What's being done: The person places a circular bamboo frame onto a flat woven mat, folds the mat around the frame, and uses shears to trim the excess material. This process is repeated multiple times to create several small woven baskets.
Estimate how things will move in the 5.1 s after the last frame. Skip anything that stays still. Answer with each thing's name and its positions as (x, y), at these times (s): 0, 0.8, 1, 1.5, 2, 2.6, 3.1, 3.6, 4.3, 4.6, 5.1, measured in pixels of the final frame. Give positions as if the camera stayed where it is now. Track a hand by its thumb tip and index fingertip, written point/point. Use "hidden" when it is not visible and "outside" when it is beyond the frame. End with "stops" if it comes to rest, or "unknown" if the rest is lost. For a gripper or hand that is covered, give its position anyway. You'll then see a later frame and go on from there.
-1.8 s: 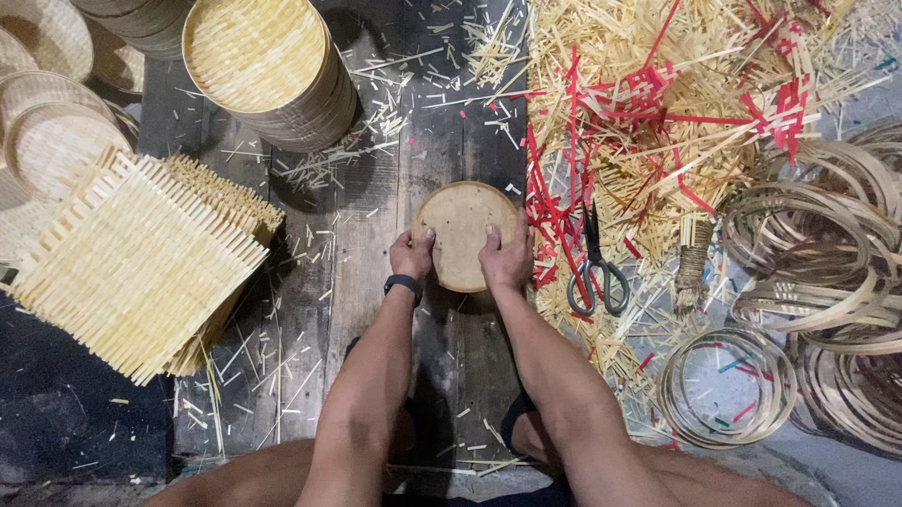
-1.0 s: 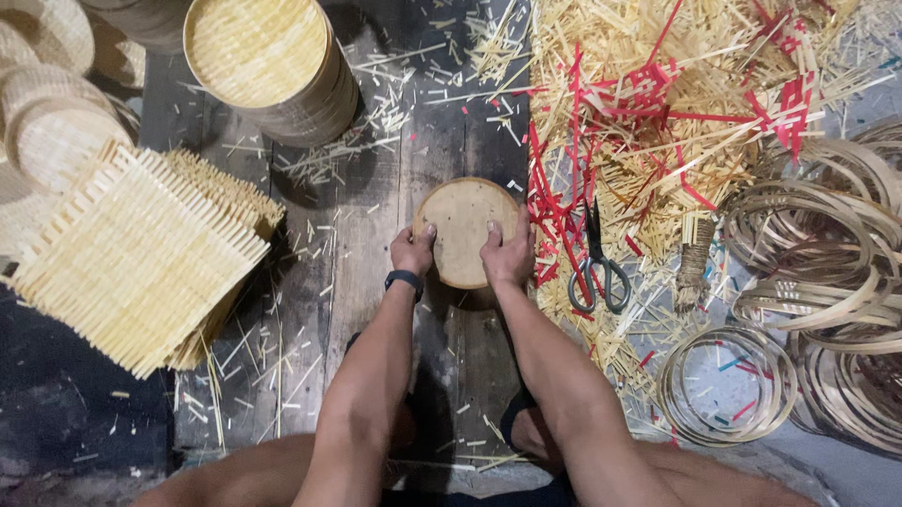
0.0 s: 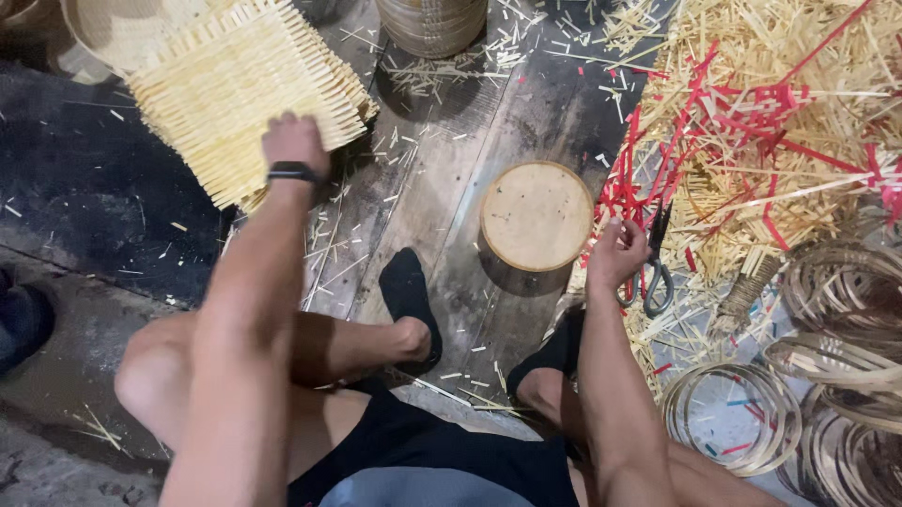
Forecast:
woven bamboo mat: (242, 99) (547, 218) (545, 217) (555, 222) (559, 213) stops
bundle of bamboo hoops: (730, 418) (730, 418) (730, 418) (730, 418) (743, 442) outside (786, 461) (861, 491) hidden hidden hidden
left hand: (305, 145)/(306, 138) (528, 299)/(550, 282) (495, 215)/(481, 188) (484, 211)/(471, 206) (489, 196)/(452, 169) (482, 159)/(461, 131) (481, 158)/(474, 130) (538, 164)/(541, 137) outside/(863, 505) (767, 395)/(795, 382) (695, 347)/(703, 331)
right hand: (616, 220)/(627, 222) (596, 248)/(609, 234) (579, 249)/(588, 242) (632, 270)/(645, 269) (671, 392)/(681, 391) outside (646, 435)/(663, 433) (730, 496)/(735, 489) outside outside (834, 382)/(873, 415)

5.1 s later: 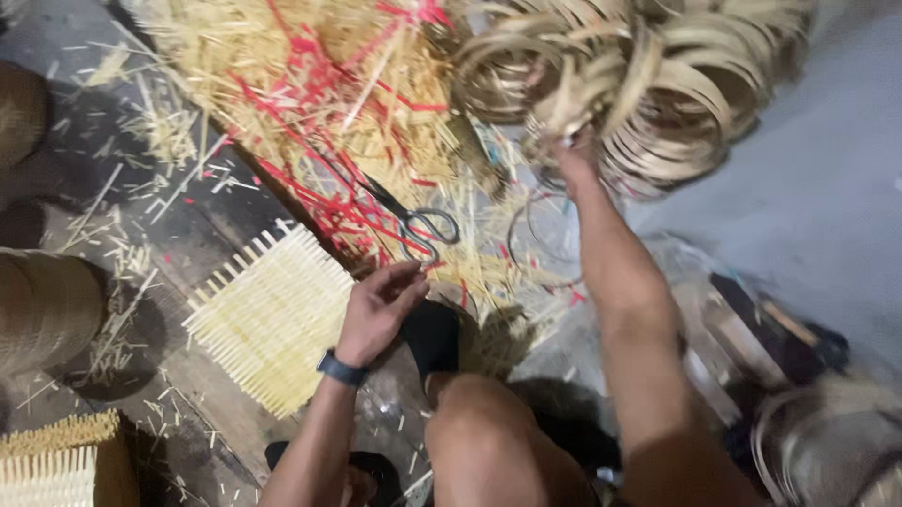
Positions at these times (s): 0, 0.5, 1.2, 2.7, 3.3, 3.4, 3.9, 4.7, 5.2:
woven bamboo mat: (276, 318) (276, 318) (276, 318) (276, 318) (276, 318) (276, 318) (276, 318) (276, 318) (299, 326)
thin bamboo hoop: hidden hidden (578, 136) (290, 335) (302, 334) (300, 333) (309, 332) (309, 337) (316, 325)
bundle of bamboo hoops: (581, 99) (544, 197) (532, 200) stops
left hand: (420, 288)/(417, 267) (365, 294)/(363, 276) (362, 302)/(359, 285) (189, 349)/(209, 372) (255, 372)/(248, 372) (257, 374)/(248, 372) (267, 374)/(257, 375) (266, 379)/(260, 380) (263, 296)/(266, 295)
right hand: (541, 138)/(580, 118) (484, 234)/(505, 221) (556, 195)/(553, 203) (255, 276)/(259, 277) (333, 291)/(332, 283) (332, 290)/(332, 283) (338, 287)/(341, 280) (333, 309)/(328, 289) (345, 384)/(308, 363)

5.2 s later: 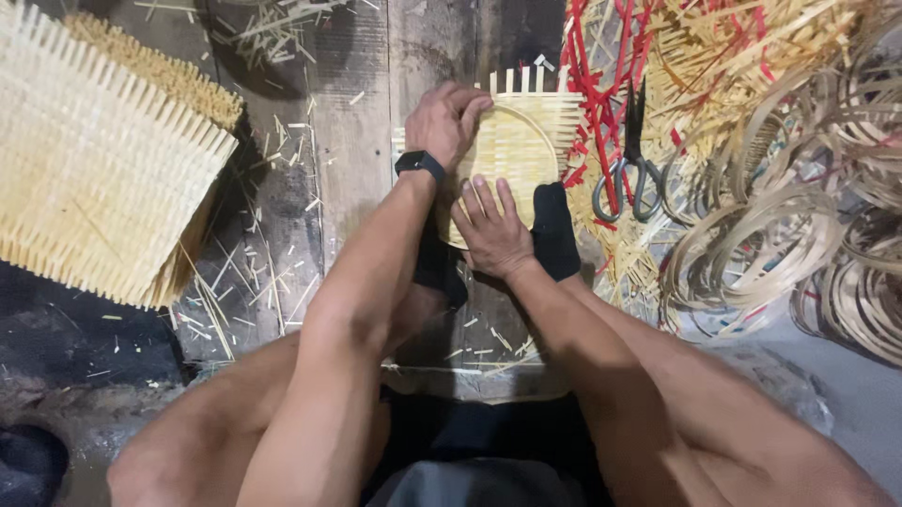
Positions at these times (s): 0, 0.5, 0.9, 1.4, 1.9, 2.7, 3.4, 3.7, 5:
thin bamboo hoop: (496, 176) (490, 169) (490, 179) (484, 175) (477, 175) (487, 175) (496, 169) (489, 173) (498, 163)
black metal shears: (630, 159) (630, 159) (630, 159) (630, 159) (630, 159) (630, 159) (630, 159) (628, 159) (575, 165)
left hand: (487, 101)/(482, 99) (481, 91)/(478, 92) (489, 91)/(482, 91) (437, 111)/(422, 91) (421, 142)/(422, 150) (456, 239)/(466, 223) (431, 176)/(418, 154) (532, 172)/(475, 141) (536, 189)/(482, 127)
right hand: (463, 245)/(455, 200) (469, 235)/(464, 188) (522, 94)/(526, 122) (455, 91)/(476, 92) (456, 77)/(481, 92) (586, 188)/(607, 164) (473, 201)/(514, 124) (607, 179)/(641, 163) (583, 182)/(614, 162)

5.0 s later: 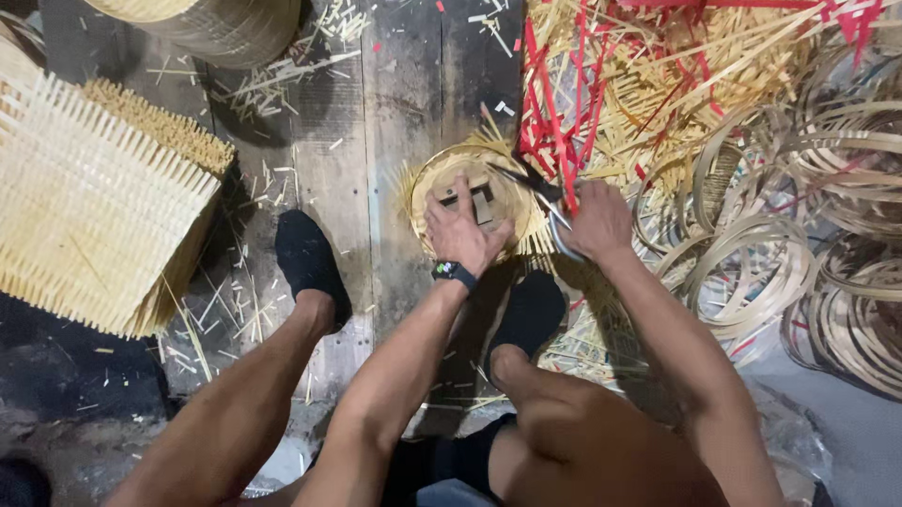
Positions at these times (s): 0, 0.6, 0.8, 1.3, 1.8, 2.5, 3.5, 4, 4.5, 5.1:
round wooden mold with block handle: (472, 201) (473, 203) (475, 203) (464, 202) (465, 208) (465, 213) (464, 215) (464, 211) (466, 215) (471, 221)
woven bamboo mat: (472, 201) (473, 203) (475, 203) (464, 202) (465, 208) (465, 213) (464, 215) (464, 211) (466, 215) (471, 221)
thin bamboo hoop: (472, 201) (473, 203) (475, 203) (464, 202) (465, 208) (465, 213) (464, 215) (464, 211) (466, 215) (471, 221)
black metal shears: (552, 200) (567, 193) (556, 190) (555, 183) (553, 186) (554, 184) (540, 182) (550, 188) (551, 184) (611, 157)
left hand: (510, 224)/(455, 170) (499, 243)/(475, 173) (491, 249)/(485, 175) (492, 229)/(469, 174) (498, 243)/(483, 187) (497, 228)/(453, 186) (480, 256)/(493, 194) (501, 236)/(470, 185) (490, 256)/(492, 202) (484, 207)/(450, 179)
right hand: (558, 216)/(586, 195) (566, 206)/(593, 190) (556, 200)/(579, 179) (555, 199)/(580, 175) (558, 196)/(580, 170) (560, 199)/(583, 186) (551, 180)/(568, 179) (562, 195)/(574, 175) (559, 188)/(580, 176) (580, 199)/(608, 189)

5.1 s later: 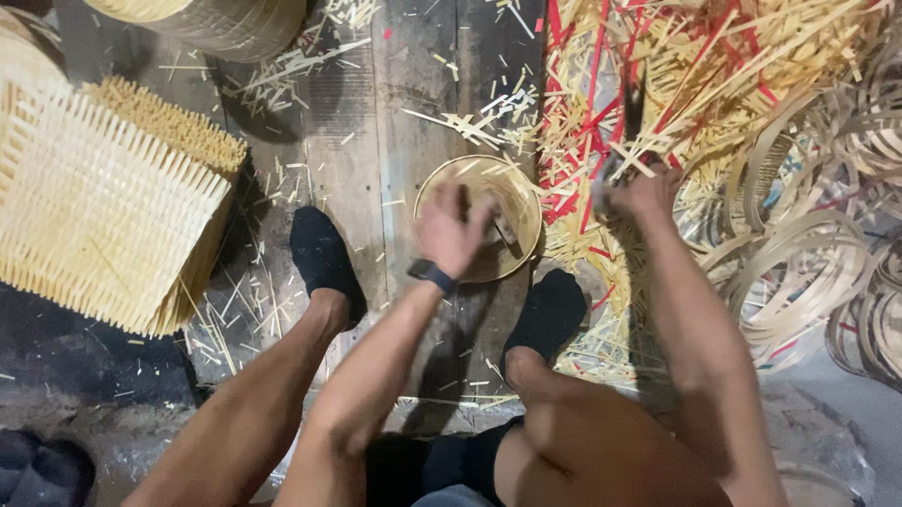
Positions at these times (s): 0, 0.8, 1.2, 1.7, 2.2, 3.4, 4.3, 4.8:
round wooden mold with block handle: (479, 218) (485, 226) (485, 231) (489, 218) (478, 212) (548, 219) (572, 216) (560, 211)
woven bamboo mat: (479, 218) (485, 223) (485, 229) (489, 218) (477, 209) (449, 188) (403, 23) hidden
thin bamboo hoop: (479, 218) (485, 223) (485, 229) (489, 218) (477, 209) (449, 188) (403, 23) hidden
left hand: (492, 203)/(457, 175) (471, 161)/(466, 154) (436, 203)/(427, 199) (459, 263)/(463, 252) (440, 245)/(440, 235) (387, 155)/(397, 161) (389, 126)/(397, 96) (216, 10)/outside
right hand: (595, 191)/(626, 181) (537, 213)/(545, 211) (539, 235)/(541, 237) (529, 248)/(524, 251) (529, 229)/(551, 215) (592, 226)/(554, 202) (600, 247)/(581, 212) (588, 237)/(573, 205)

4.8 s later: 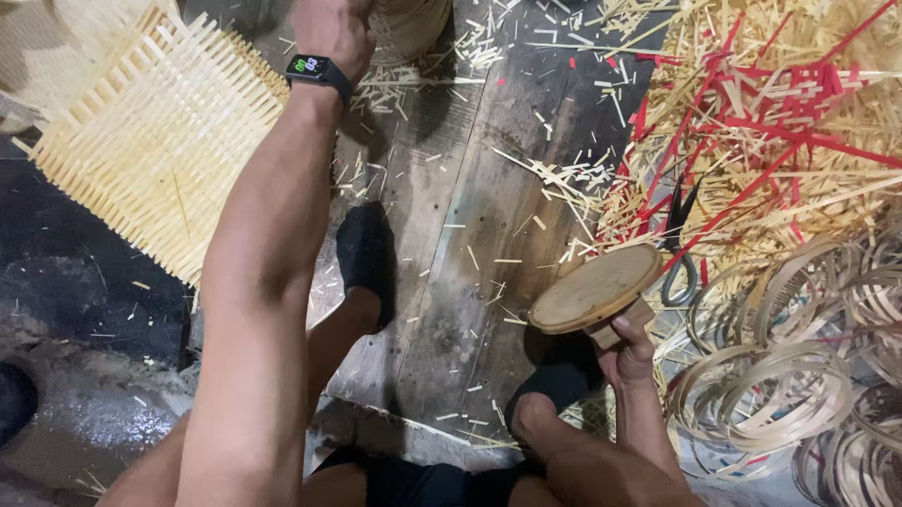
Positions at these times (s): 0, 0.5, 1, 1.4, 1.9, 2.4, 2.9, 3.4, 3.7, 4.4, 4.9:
round wooden mold with block handle: (596, 289) (572, 289) (542, 281) (527, 249) (514, 240) hidden hidden hidden hidden hidden hidden
woven bamboo mat: (158, 148) (158, 148) (158, 148) (158, 148) (170, 165) (517, 244) (528, 246) (517, 250) stops
bundle of bamboo hoops: (761, 400) (761, 400) (761, 400) (761, 400) (761, 400) (761, 400) (761, 400) (761, 400) (780, 410) (832, 446) outside
left hand: (354, 21)/(363, 13) (358, 27)/(370, 9) (348, 21)/outside (476, 220)/(477, 213) (264, 193)/(240, 152) (502, 322)/(521, 293) (461, 238)/(448, 233) (455, 243)/(439, 235) (437, 225)/(402, 205) (440, 206)/(419, 187) (520, 245)/(506, 220)
right hand: (619, 320)/(607, 286) (597, 320)/(585, 287) (573, 312)/(555, 276) (590, 259)/(553, 239) (580, 270)/(574, 267) (591, 271)/(576, 257) (575, 269)/(588, 260) (792, 368)/(832, 377) (778, 325)/(785, 322) (749, 467)/(755, 465) outside/(881, 503)

